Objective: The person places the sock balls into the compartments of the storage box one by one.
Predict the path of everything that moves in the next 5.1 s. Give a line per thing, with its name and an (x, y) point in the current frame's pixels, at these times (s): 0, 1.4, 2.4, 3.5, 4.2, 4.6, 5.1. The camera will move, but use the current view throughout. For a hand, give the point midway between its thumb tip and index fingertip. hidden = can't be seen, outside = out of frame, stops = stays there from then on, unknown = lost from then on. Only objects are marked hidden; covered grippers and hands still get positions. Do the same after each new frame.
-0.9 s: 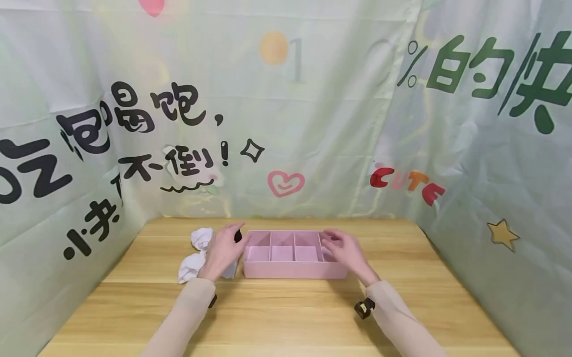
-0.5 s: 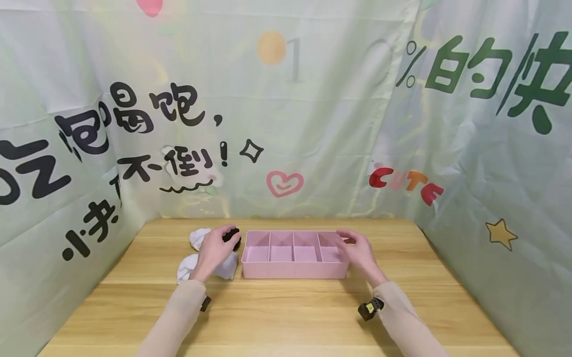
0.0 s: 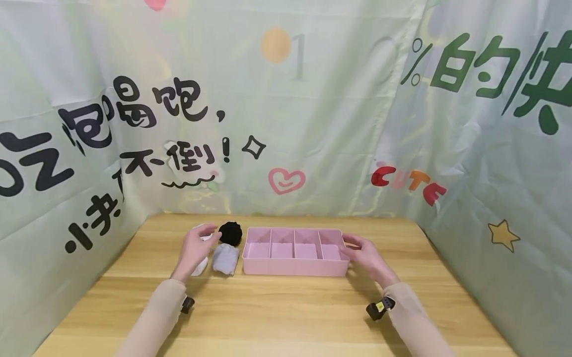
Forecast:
white sock ball: (199, 265) (199, 265) (196, 264) (198, 254) (213, 242) (220, 236) (228, 238)
left hand: (222, 231) (206, 251) (206, 259) (205, 245) (219, 236) (226, 232) (233, 232)

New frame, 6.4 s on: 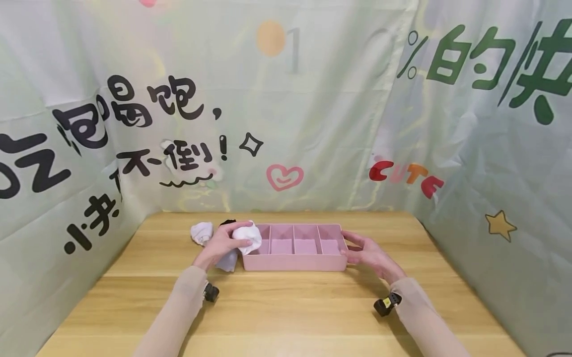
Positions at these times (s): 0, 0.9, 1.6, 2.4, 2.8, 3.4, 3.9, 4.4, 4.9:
white sock ball: (248, 238) (258, 247) stops
gray sock ball: (227, 260) (227, 260) (227, 260) (227, 260) (227, 260) (226, 258) (227, 250) (233, 238) (239, 230)
left hand: (257, 234) (251, 232) (234, 239) (230, 248) (232, 253) (231, 257) (231, 246) (237, 234) (242, 225)

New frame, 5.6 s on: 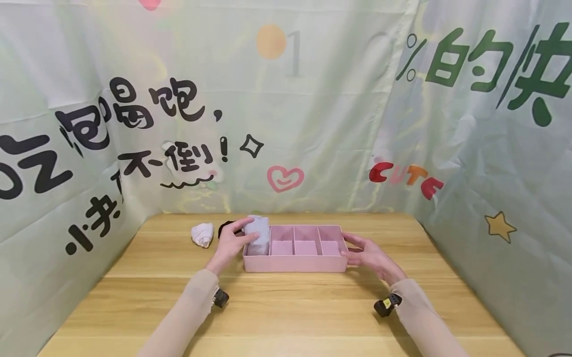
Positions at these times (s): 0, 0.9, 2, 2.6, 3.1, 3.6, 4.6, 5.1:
gray sock ball: (257, 232) (274, 235) (285, 242) stops
left hand: (261, 228) (279, 232) (272, 231) (260, 231) (246, 227) (229, 224) (205, 223) (205, 227)

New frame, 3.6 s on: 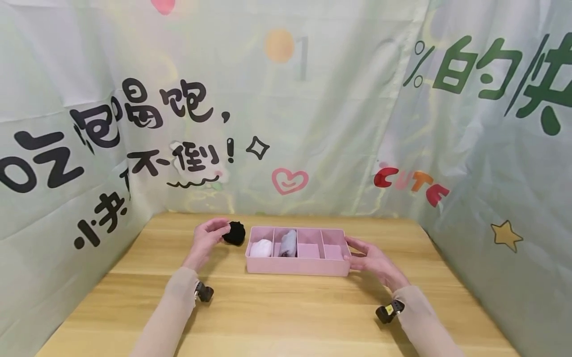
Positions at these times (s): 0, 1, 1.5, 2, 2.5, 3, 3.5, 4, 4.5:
left hand: (233, 224) (210, 222) (209, 227) (217, 229) (218, 234) (217, 237) (216, 236) (212, 227) (216, 220)

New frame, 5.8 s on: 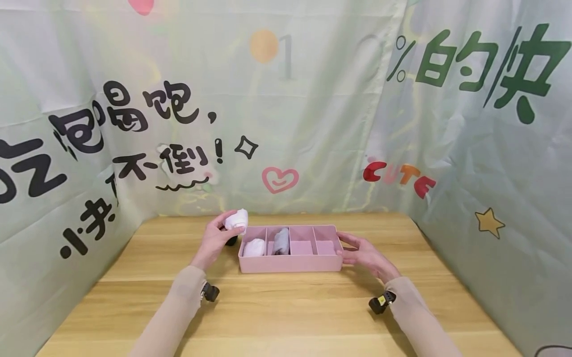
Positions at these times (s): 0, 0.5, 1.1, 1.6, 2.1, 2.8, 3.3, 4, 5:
white sock ball: (236, 221) (257, 225) (278, 231) (289, 233) (299, 235) (302, 246) stops
left hand: (244, 221) (265, 224) (288, 230) (300, 231) (308, 233) (307, 234) (294, 231) (268, 227) (238, 227)

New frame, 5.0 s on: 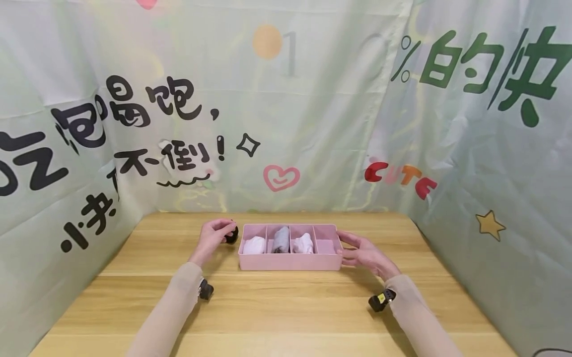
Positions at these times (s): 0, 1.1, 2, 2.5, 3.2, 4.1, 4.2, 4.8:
black sock ball: (230, 234) (230, 234) (226, 232) (225, 236) (225, 229) (243, 219) (248, 220) (265, 224)
left hand: (238, 225) (228, 223) (234, 226) (235, 232) (234, 224) (251, 214) (255, 215) (272, 220)

